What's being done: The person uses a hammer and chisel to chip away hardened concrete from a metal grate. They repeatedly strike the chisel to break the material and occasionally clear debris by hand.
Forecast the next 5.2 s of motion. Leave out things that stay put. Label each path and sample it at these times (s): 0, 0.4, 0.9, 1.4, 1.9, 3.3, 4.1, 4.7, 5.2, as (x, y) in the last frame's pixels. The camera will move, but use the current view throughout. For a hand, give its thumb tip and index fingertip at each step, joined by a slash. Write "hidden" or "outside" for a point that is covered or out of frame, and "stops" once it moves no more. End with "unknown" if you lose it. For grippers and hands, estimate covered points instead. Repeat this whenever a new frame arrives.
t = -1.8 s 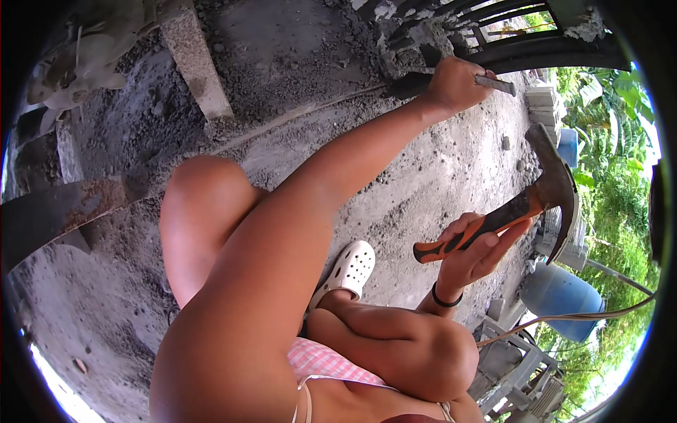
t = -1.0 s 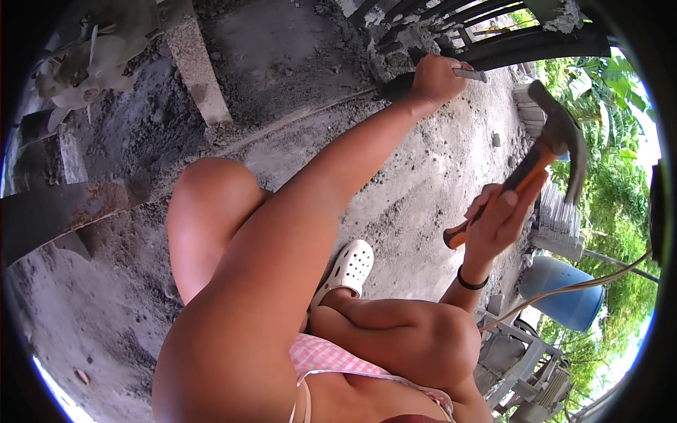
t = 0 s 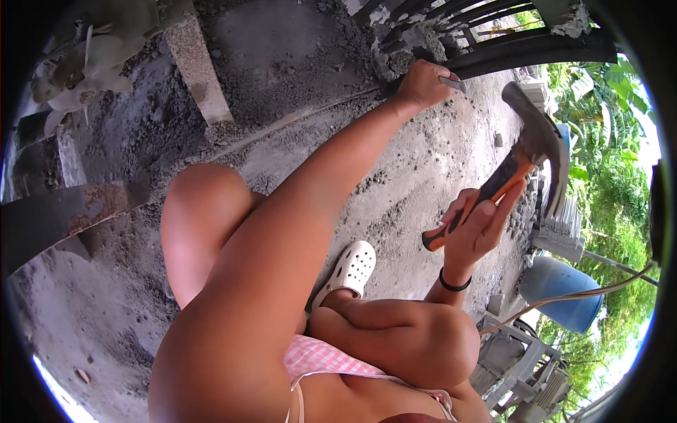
claw hammer with orange and black handle: (501, 180) (509, 192) (472, 172) (470, 181) (451, 180) (470, 195) (474, 195) (503, 183) (516, 208)
long steel chisel: (427, 73) (426, 75) (429, 82) (368, 61) (361, 67) (415, 43) (431, 53) (437, 75) (427, 83)
left hand: (452, 90)/(455, 84) (450, 88)/(453, 85) (445, 92)/(448, 89) (359, 42)/(373, 58) (350, 47)/(365, 58) (426, 40)/(408, 50) (460, 57)/(433, 56) (465, 89)/(434, 78) (456, 97)/(432, 85)
right hand: (492, 208)/(519, 179) (495, 212)/(515, 179) (463, 194)/(484, 167) (467, 199)/(483, 171) (453, 201)/(467, 172) (468, 213)/(484, 184) (474, 223)/(494, 192) (495, 209)/(520, 181) (499, 220)/(526, 187)

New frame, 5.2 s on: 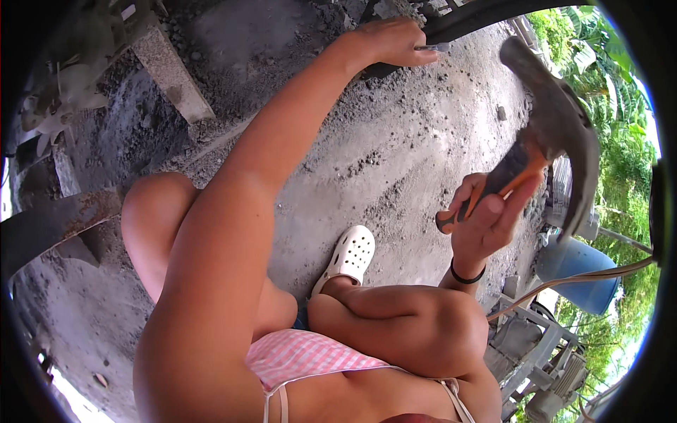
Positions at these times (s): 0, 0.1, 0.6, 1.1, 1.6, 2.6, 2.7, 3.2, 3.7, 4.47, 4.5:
claw hammer with orange and black handle: (509, 172) (452, 126) (484, 175) (525, 188) (480, 181) (470, 179) (477, 182) (471, 176) (471, 124) (490, 148) (496, 155)
long steel chisel: (402, 51) (380, 50) (393, 20) (397, 50) (384, 25) (379, 21) (404, 29) (403, 23) (391, 22) (402, 26) (401, 27)
left hand: (435, 62)/(409, 53) (419, 56)/(395, 49) (418, 20)/(399, 22) (424, 51)/(401, 53) (404, 24)/(388, 26) (407, 23)/(378, 24) (424, 31)/(392, 31) (416, 27)/(384, 23) (414, 28)/(389, 25) (420, 29)/(397, 26) (420, 30)/(397, 27)
right hand: (489, 188)/(520, 148) (463, 164)/(481, 128) (480, 205)/(507, 172) (511, 223)/(555, 184) (470, 210)/(500, 177) (466, 211)/(493, 175) (469, 215)/(498, 180) (463, 209)/(490, 173) (470, 161)/(498, 125) (461, 174)/(496, 139) (470, 183)/(514, 148)

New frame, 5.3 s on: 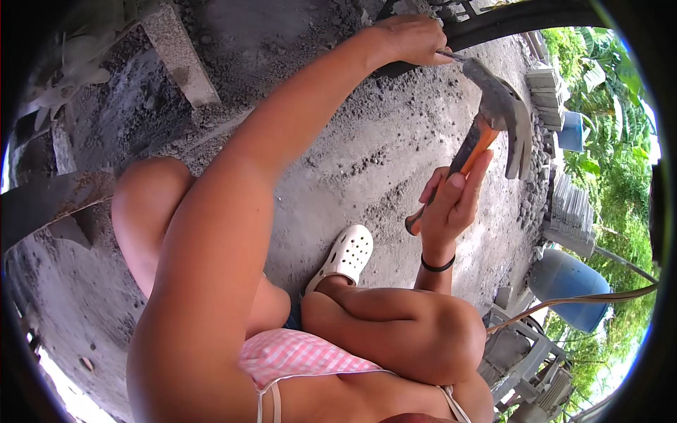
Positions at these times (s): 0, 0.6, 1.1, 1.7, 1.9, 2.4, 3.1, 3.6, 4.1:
claw hammer with orange and black handle: (469, 150) (487, 206) (484, 184) (493, 205) (489, 208) (492, 206) (486, 208) (488, 217) (478, 216)
long steel chisel: (421, 45) (430, 61) (431, 63) (438, 81) (440, 75) (436, 78) stops
left hand: (448, 64)/(430, 51) (448, 75)/(445, 73) (448, 79)/(440, 79) (454, 91)/(448, 94) (447, 84)/(457, 90) (448, 88)/(455, 92) (455, 83)/(441, 88) (440, 84)/(442, 90) (447, 87)/(441, 92)
right hand: (463, 188)/(499, 162) (472, 208)/(507, 187) (479, 207)/(510, 186) (481, 221)/(518, 202) (479, 227)/(513, 206) (484, 225)/(515, 206) (473, 228)/(515, 210) (473, 238)/(509, 212) (468, 237)/(493, 199)

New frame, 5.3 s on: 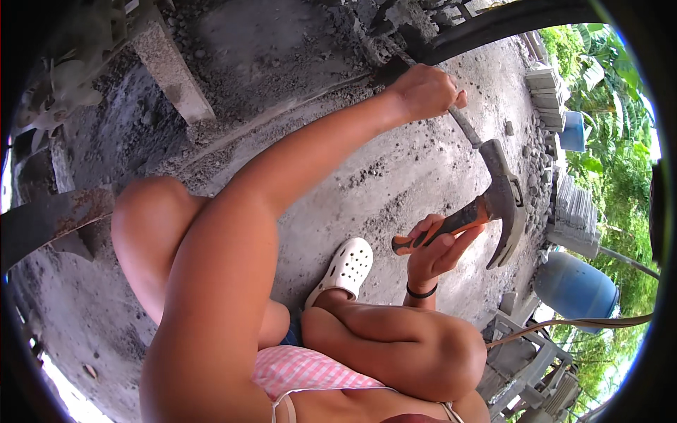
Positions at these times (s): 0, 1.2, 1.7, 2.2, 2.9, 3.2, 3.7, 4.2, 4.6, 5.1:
claw hammer with orange and black handle: (463, 220) (441, 175) (462, 210) (455, 213) (451, 208) (447, 202) (375, 206) (367, 204) stops
long steel chisel: (436, 91) (419, 61) (437, 74) (432, 82) (363, 15) outside (461, 109) (451, 89) (464, 116) (479, 40)
left hand: (451, 95)/(443, 99) (443, 69)/(423, 71) (475, 85)/(452, 84) (460, 92)/(432, 88) outside/(374, 9) outside (501, 169)/(487, 161) (500, 149)/(494, 138) (485, 132)/(464, 109) (505, 38)/(482, 48)
right hand: (451, 239)/(486, 216) (437, 202)/(463, 177) (454, 231)/(489, 211) (443, 232)/(476, 209) (434, 229)/(464, 205) (429, 223)/(456, 200) (368, 199)/(376, 183) (487, 187)/(538, 145) (563, 172)/(528, 143) (632, 112)/(579, 129)

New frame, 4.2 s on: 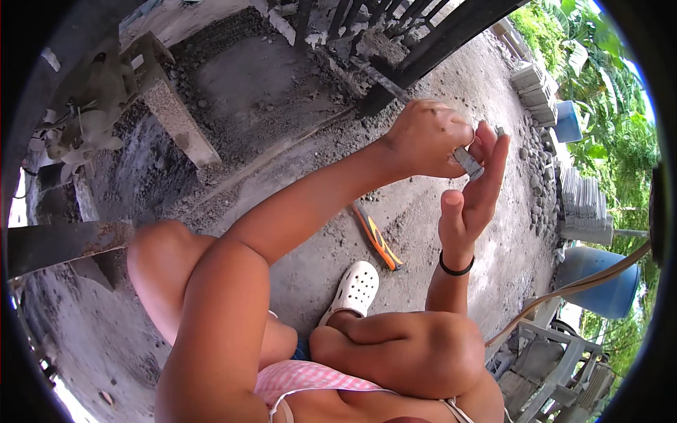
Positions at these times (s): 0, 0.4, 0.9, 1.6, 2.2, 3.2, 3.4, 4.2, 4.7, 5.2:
long steel chisel: (417, 109) (428, 131) (425, 59) (416, 61) (392, 84) (402, 132) (393, 115) (387, 117) (386, 95) (361, 94)
left hand: (473, 153)/(463, 145) (458, 142)/(435, 125) (456, 49)/(438, 65) (447, 44)/(436, 66) (430, 65)/(417, 88) (426, 144)/(407, 137) (415, 148)/(398, 141) (358, 162)/(390, 145) (365, 106)/(354, 94) (366, 63)/(353, 40)
right hand: (453, 188)/(503, 140) (513, 153)/(479, 138) (563, 64)/(516, 107) (535, 111)/(481, 143) (460, 84)/(440, 121) (425, 203)/(422, 172) (405, 192)/(395, 178) (383, 166)/(376, 159) (383, 149)/(386, 135) (375, 135)/(379, 123)

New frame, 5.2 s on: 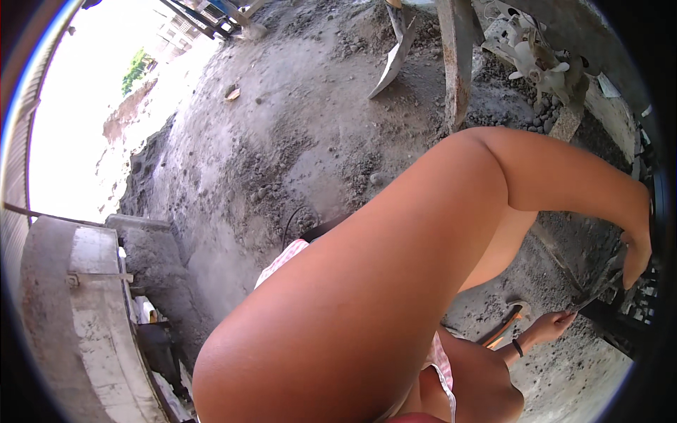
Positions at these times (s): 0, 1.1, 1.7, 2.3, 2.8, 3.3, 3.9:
long steel chisel: (601, 290) (632, 295) (616, 263) (606, 269) (609, 286) (611, 289) (616, 299)
left hand: (627, 284)/(634, 265) (574, 294)/(588, 302) (559, 297)/(577, 311) (567, 277)/(578, 300) (571, 279)/(584, 294) (572, 285)/(590, 307) (576, 287)/(599, 311)
right hand: (569, 315)/(576, 314) (567, 328)/(582, 327) (548, 303)/(564, 301) (549, 303)/(569, 301) (544, 314)/(561, 316) (563, 312)/(578, 313) (564, 320)/(582, 320)

